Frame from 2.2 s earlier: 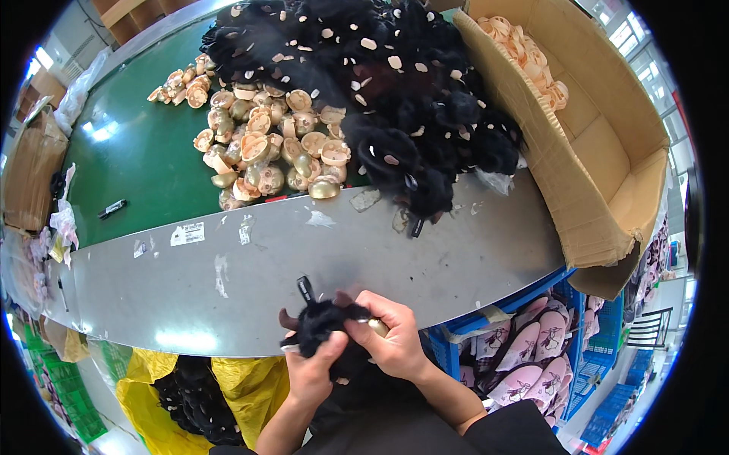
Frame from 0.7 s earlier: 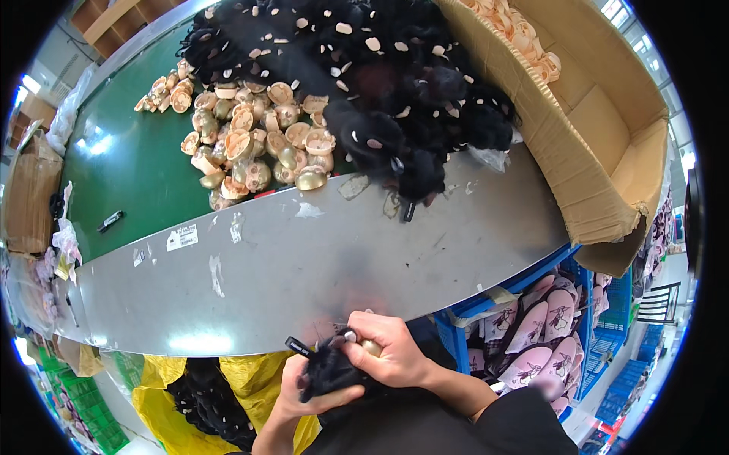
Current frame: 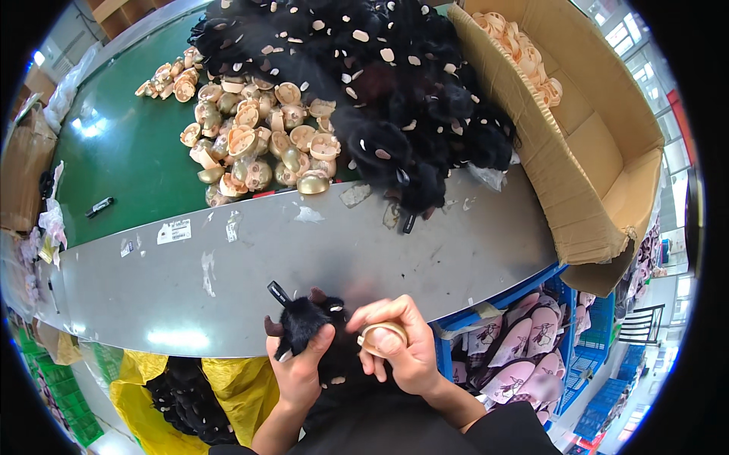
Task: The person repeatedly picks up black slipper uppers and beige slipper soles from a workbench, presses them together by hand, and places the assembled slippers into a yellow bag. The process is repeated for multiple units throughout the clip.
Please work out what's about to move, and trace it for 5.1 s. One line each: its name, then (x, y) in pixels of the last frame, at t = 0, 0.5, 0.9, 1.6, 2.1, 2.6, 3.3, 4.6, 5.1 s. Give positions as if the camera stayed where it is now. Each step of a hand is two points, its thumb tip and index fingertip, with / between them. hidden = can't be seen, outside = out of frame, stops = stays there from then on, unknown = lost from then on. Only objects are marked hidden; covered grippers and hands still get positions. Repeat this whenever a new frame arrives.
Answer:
black plush toy cover: (308, 325) (322, 329) (333, 324) (322, 345) (343, 359) (339, 339) (339, 338) (371, 368) (352, 363)
gold doll face shell: (384, 338) (381, 326) (366, 320) (362, 340) (375, 338) (379, 335) (371, 334) hidden hidden
left hand: (330, 328)/(317, 300) (340, 330)/(334, 305) (344, 333)/(344, 326) (315, 328)/(329, 319) (324, 362)/(343, 330) (349, 348)/(348, 327) (348, 343)/(337, 339) (368, 374)/(354, 357) (364, 367)/(329, 371)
right hand: (379, 331)/(373, 312) (360, 326)/(362, 309) (341, 333)/(361, 298) (346, 351)/(350, 321) (368, 349)/(361, 318) (375, 346)/(365, 315) (348, 343)/(370, 308) (365, 385)/(387, 372) (348, 396)/(373, 367)

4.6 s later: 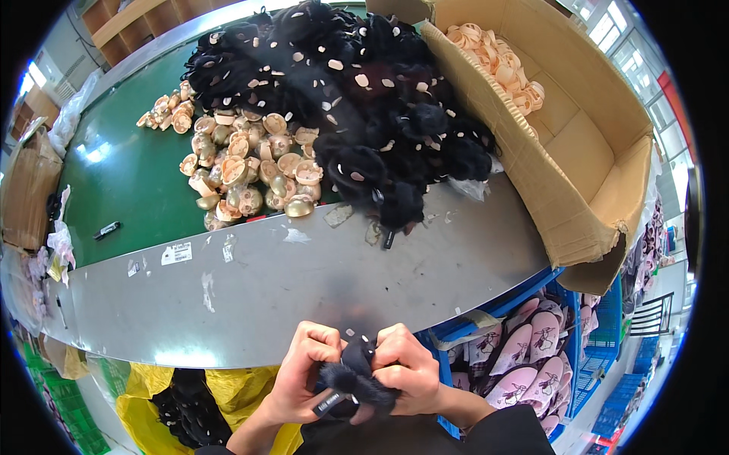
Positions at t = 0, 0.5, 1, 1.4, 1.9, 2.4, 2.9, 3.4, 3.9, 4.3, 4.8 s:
black plush toy cover: (354, 375) (336, 371) (329, 344) (335, 335) (311, 333) (305, 330) (307, 343) (313, 366) (299, 384) (298, 390) (279, 358)
beige slotted plastic cap: hidden hidden hidden hidden hidden hidden (554, 82) (332, 366) (318, 382) (319, 394) hidden
left hand: (352, 382)/(337, 365) (349, 375)/(317, 379) (336, 375)/(310, 308) (332, 347)/(315, 316) (303, 340)/(300, 318) (295, 343)/(293, 321) (296, 353)/(295, 327) (314, 385)/(324, 359) (319, 394)/(331, 376) (322, 403)/(335, 377) (315, 353)/(267, 339)
right hand: (349, 392)/(369, 380) (332, 402)/(355, 374) (344, 374)/(345, 355) (394, 348)/(389, 331) (538, 92)/(539, 83) (520, 149)/(518, 123) (542, 93)/(553, 78) (340, 377)/(291, 340) (326, 406)/(282, 364) (330, 414)/(287, 388) (270, 336)/(292, 335)

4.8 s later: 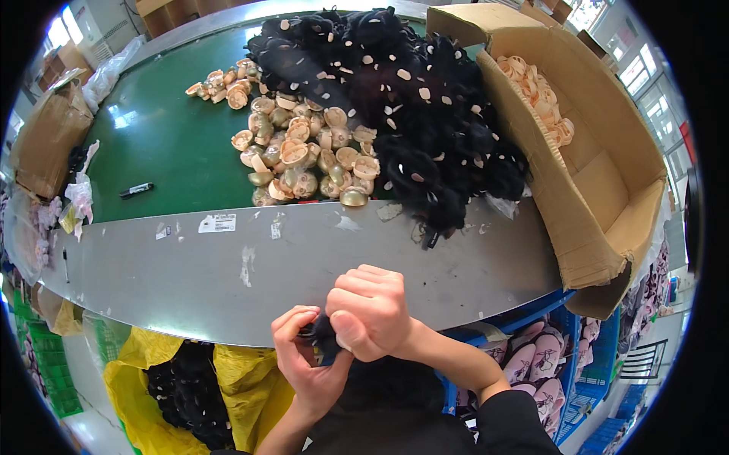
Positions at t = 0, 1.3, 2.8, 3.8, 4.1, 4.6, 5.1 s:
black plush toy cover: (322, 336) (377, 304) hidden hidden hidden hidden hidden
black plush toy cover: hidden hidden hidden (415, 165) (430, 174) (364, 290) (362, 310)
gold doll face shell: hidden hidden hidden hidden (471, 168) (437, 314) (422, 320)
left hand: (352, 336)/(311, 316) (378, 321)/(368, 324) (188, 401)/(188, 407) (310, 319)/(300, 323) (326, 330)/(317, 325) (370, 315)/(353, 290) (338, 318)/(329, 289)
right hand: (327, 309)/(341, 313) (379, 295)/(409, 314) (259, 184)/(262, 169) (422, 168)/(429, 154) (443, 165)/(451, 166) (399, 302)/(395, 299) (393, 316)/(394, 313)

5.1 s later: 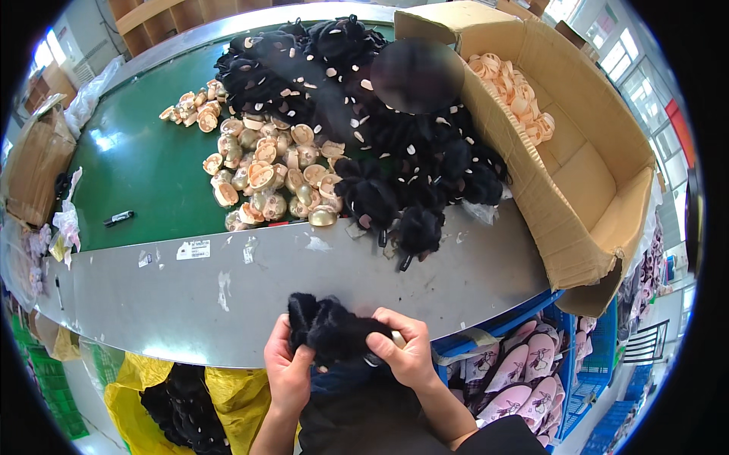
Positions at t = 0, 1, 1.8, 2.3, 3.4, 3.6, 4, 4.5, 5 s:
black plush toy cover: (336, 331) (329, 359) (316, 355) (319, 356) (338, 356) (330, 357) (331, 370) (334, 374) (334, 376)
gold doll face shell: (398, 339) (381, 355) (372, 356) (394, 347) (380, 344) (380, 348) (378, 358) stops
left hand: (313, 339)/(303, 312) (328, 369)/(318, 338) (313, 346)/(310, 338) (299, 345)/(284, 340) (351, 381)/(345, 353) (344, 358)/(336, 338) (320, 366)/(326, 340) (326, 376)/(331, 341) (328, 383)/(334, 340)
right hand: (367, 337)/(369, 333) (344, 366)/(360, 357) (335, 369)/(341, 348) (361, 337)/(369, 339) (343, 336)/(359, 336) (344, 351)/(355, 345) (344, 365)/(350, 358) (344, 362)/(358, 358) (343, 355)/(360, 350)

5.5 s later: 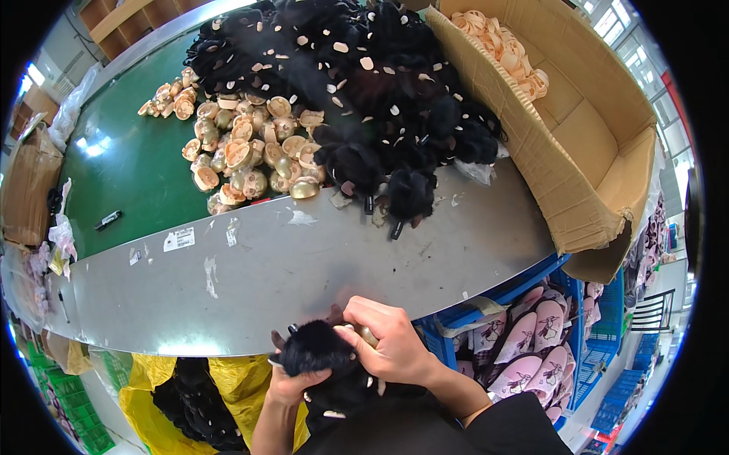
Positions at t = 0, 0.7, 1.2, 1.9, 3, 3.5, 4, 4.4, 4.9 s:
black plush toy cover: (325, 358) (304, 334) (315, 338) (319, 328) (327, 351) (330, 338) (326, 333) (326, 332) (340, 348)
gold doll face shell: (367, 336) (377, 344) (363, 333) (348, 320) (356, 329) (365, 333) (358, 331) (344, 326) (364, 362)
left hand: (327, 372)/(323, 326) (324, 330)/(315, 316) (326, 333)/(325, 318) (333, 337)/(333, 331) (341, 381)/(348, 347) (348, 351)/(344, 332) (336, 332)/(334, 320) (341, 339)/(320, 335) (347, 368)/(334, 350)
right hand: (337, 332)/(352, 328) (370, 334)/(360, 314) (353, 331)/(344, 316) (329, 330)/(340, 292) (335, 353)/(341, 311) (364, 337)/(356, 310) (345, 335)/(354, 306) (335, 331)/(337, 299) (382, 373)/(347, 336)

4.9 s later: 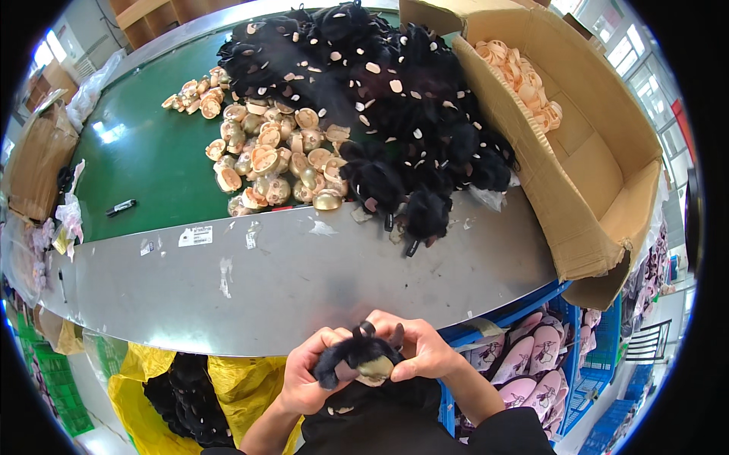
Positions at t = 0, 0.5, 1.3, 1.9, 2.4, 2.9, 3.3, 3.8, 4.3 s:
black plush toy cover: (353, 355) (351, 373) (346, 351) (385, 335) (367, 319) (351, 314) (360, 306) (345, 316) (309, 365)
beige slotted plastic cap: hidden hidden hidden hidden hidden hidden (532, 111) (412, 235) (327, 356)
left hand: (358, 374)/(347, 356) (349, 388)/(342, 359) (366, 354)/(329, 363) (382, 351)/(382, 310) (360, 331)/(352, 315) (341, 318)/(331, 304) (344, 322)/(333, 308) (341, 325)/(330, 311) (333, 363)/(331, 346)
right hand: (392, 381)/(359, 345) (349, 392)/(366, 371) (339, 380)/(362, 349) (401, 358)/(397, 349) (550, 116)/(551, 106) (524, 126)/(524, 110) (523, 104)/(522, 102) (450, 217)/(433, 196) (305, 338)/(304, 327)

